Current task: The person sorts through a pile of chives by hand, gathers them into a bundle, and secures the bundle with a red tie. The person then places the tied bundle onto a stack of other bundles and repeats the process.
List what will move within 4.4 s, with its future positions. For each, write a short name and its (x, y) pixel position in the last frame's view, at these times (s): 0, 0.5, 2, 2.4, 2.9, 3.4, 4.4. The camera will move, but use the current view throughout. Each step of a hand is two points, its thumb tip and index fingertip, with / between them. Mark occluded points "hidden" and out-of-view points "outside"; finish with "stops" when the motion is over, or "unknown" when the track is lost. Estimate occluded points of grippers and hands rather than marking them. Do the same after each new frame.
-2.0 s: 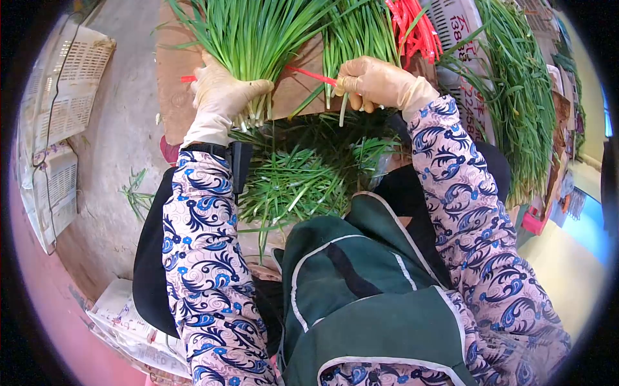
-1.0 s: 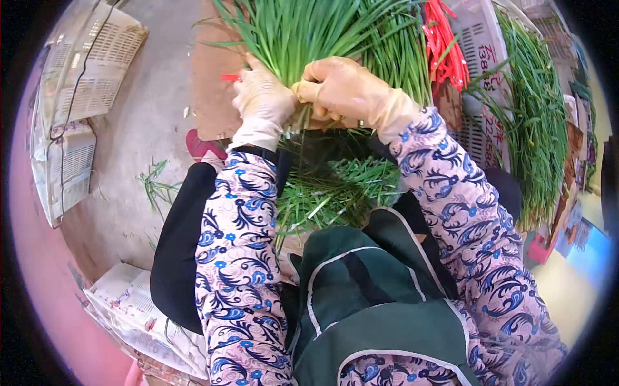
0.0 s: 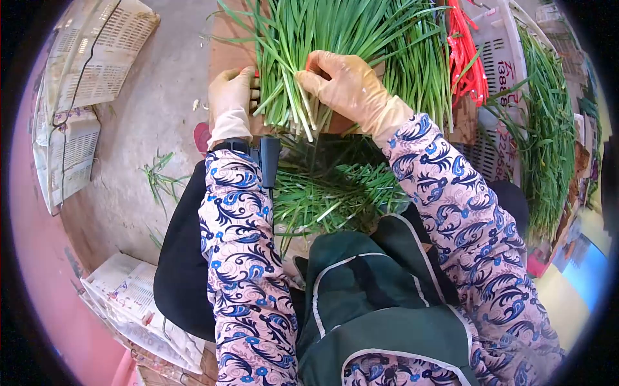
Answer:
bundle of green chives: (311, 39) (309, 43) (323, 48) stops
red tie: (257, 73) (253, 73) (367, 63) (353, 71) (366, 64) (373, 84) (386, 74)
left hand: (252, 68)/(252, 73) (259, 87)/(259, 87) (260, 79)/(258, 78) (264, 90)/(260, 85) (258, 83)/(260, 81) (251, 73)/(249, 72) (240, 49)/(238, 48)
right hand: (300, 78)/(307, 72) (301, 80)/(312, 78) (346, 72)/(351, 80) (335, 83)/(339, 87) (348, 74)/(354, 75) (402, 65)/(396, 69) (400, 65)/(391, 67)

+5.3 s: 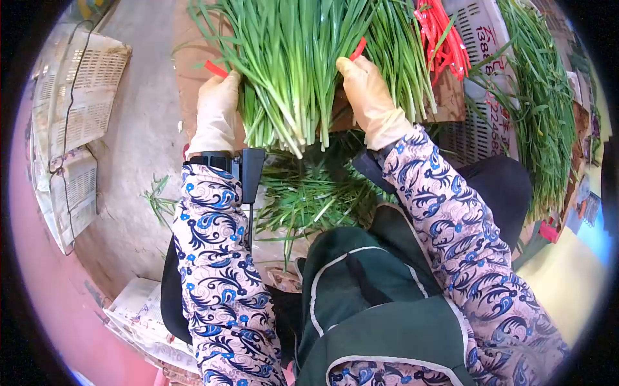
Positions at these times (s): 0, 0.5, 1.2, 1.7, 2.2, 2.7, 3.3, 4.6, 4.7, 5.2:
bundle of green chives: (290, 53) (284, 34) (288, 47) (260, 40) (229, 80) (232, 66) (225, 65) (250, 39) (250, 39) (256, 46)
red tie: (357, 51) (367, 56) (337, 38) (327, 35) (305, 114) (311, 100) hidden (267, 46) (268, 46) (295, 103)
left hand: (235, 68)/(239, 72) (216, 42)/(245, 49) (247, 42)/(267, 50) (276, 60)/(255, 34) (242, 118)/(220, 94) (249, 100)/(225, 79) (217, 70)/(201, 38) (288, 118)/(227, 82) (287, 116)/(228, 84) (278, 112)/(224, 83)
right hand: (338, 64)/(336, 67) (333, 49)/(320, 56) (284, 82)/(279, 73) (264, 111)/(292, 12) (245, 134)/(220, 73) (261, 102)/(247, 67) (229, 121)/(191, 26) (251, 89)/(242, 85) (249, 94)/(238, 90) (298, 98)/(298, 99)

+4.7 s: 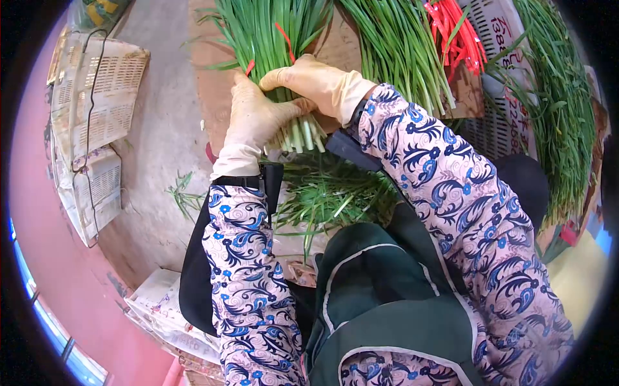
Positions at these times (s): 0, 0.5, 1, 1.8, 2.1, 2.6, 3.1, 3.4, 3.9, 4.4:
bundle of green chives: (271, 39) (277, 45) (274, 51) (272, 34) (258, 22) (270, 76) (269, 77) (265, 74) (251, 54) (262, 51)
red tie: (287, 44) (315, 96) (318, 79) (266, 92) (289, 83) (300, 76) (300, 82) (298, 87) (269, 75) (264, 88)
left hand: (307, 107)/(253, 79) (299, 104)/(250, 78) (294, 104)/(246, 76) (292, 86)/(259, 79) (302, 83)/(249, 74) (304, 84)/(233, 73) (296, 87)/(220, 60) (290, 92)/(227, 57) (294, 78)/(236, 65) (305, 97)/(242, 90)
right hand: (271, 86)/(261, 84) (317, 91)/(318, 93) (331, 66)/(331, 57) (259, 96)/(251, 92) (255, 65)/(259, 54) (249, 75)/(260, 66) (247, 64)/(260, 59) (247, 61)/(265, 64) (259, 59)/(271, 62) (271, 92)/(287, 87)

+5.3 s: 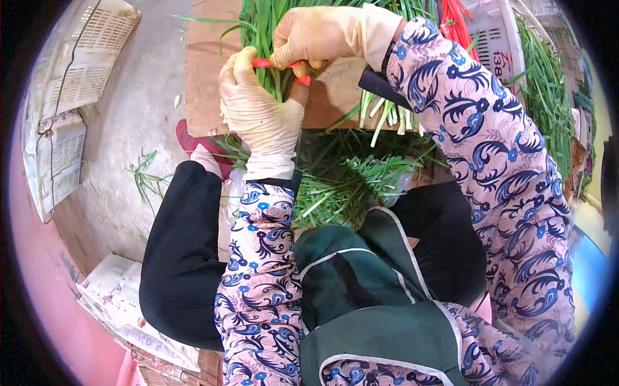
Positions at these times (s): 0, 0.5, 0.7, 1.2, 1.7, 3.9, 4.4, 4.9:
bundle of green chives: (266, 27) (266, 22) (270, 20) (266, 29) (262, 36) hidden hidden (294, 127)
red tie: (271, 64) (276, 64) (286, 73) (289, 75) (289, 75) hidden hidden hidden
left hand: (297, 76)/(253, 50) (296, 75)/(267, 49) (296, 77)/(276, 50) (292, 77)/(278, 57) (293, 73)/(283, 57) unknown
right hand: (270, 67)/(287, 69) (274, 66)/(290, 67) (277, 67)/(289, 68) (289, 68)/(293, 71) (294, 65)/(294, 67) unknown

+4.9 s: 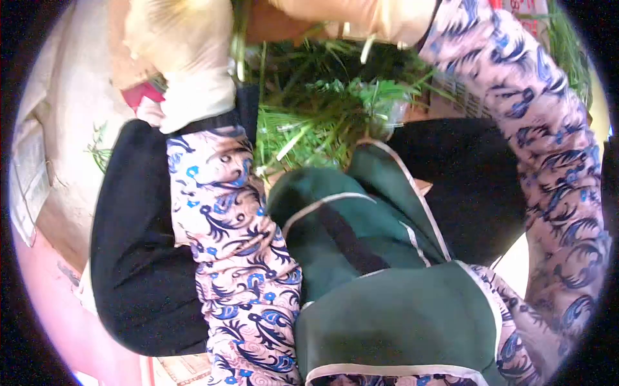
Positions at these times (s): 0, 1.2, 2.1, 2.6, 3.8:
bundle of green chives: (239, 24) outside outside outside outside
red tie: hidden (255, 20) (264, 14) hidden (277, 10)
left hand: outside (238, 27)/(258, 12) (248, 14)/(261, 2) (263, 22)/outside (271, 33)/(286, 41)
right hand: outside (264, 21)/(253, 31) (250, 51)/(250, 60) (269, 7)/(276, 0) (289, 30)/(290, 29)

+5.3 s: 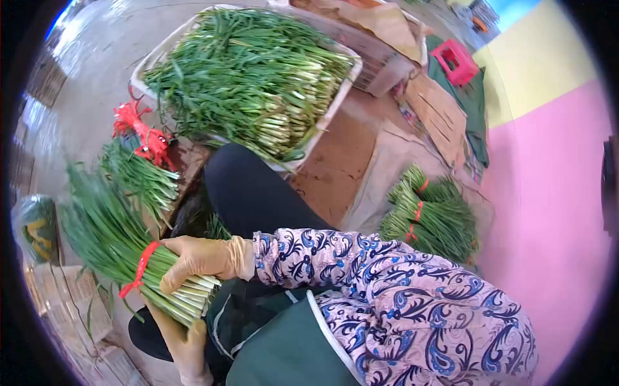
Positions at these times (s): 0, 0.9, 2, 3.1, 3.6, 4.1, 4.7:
bundle of green chives: (121, 249) (352, 101) (458, 175) (447, 198) stops
red tie: (141, 270) (317, 135) hidden (432, 187) (431, 195) stops
left hand: (191, 320)/(155, 287) (310, 108)/(313, 112) (393, 163)/(399, 180) (324, 179)/(319, 182) (332, 182)/(326, 185) (326, 183)/(319, 185) (326, 183)/(320, 185)
right hand: (165, 290)/(149, 273) (358, 183)/(330, 130) (435, 198)/(453, 166) (420, 206)/(430, 191) (445, 210)/(456, 197) (428, 207)/(437, 192) (433, 202)/(436, 194)

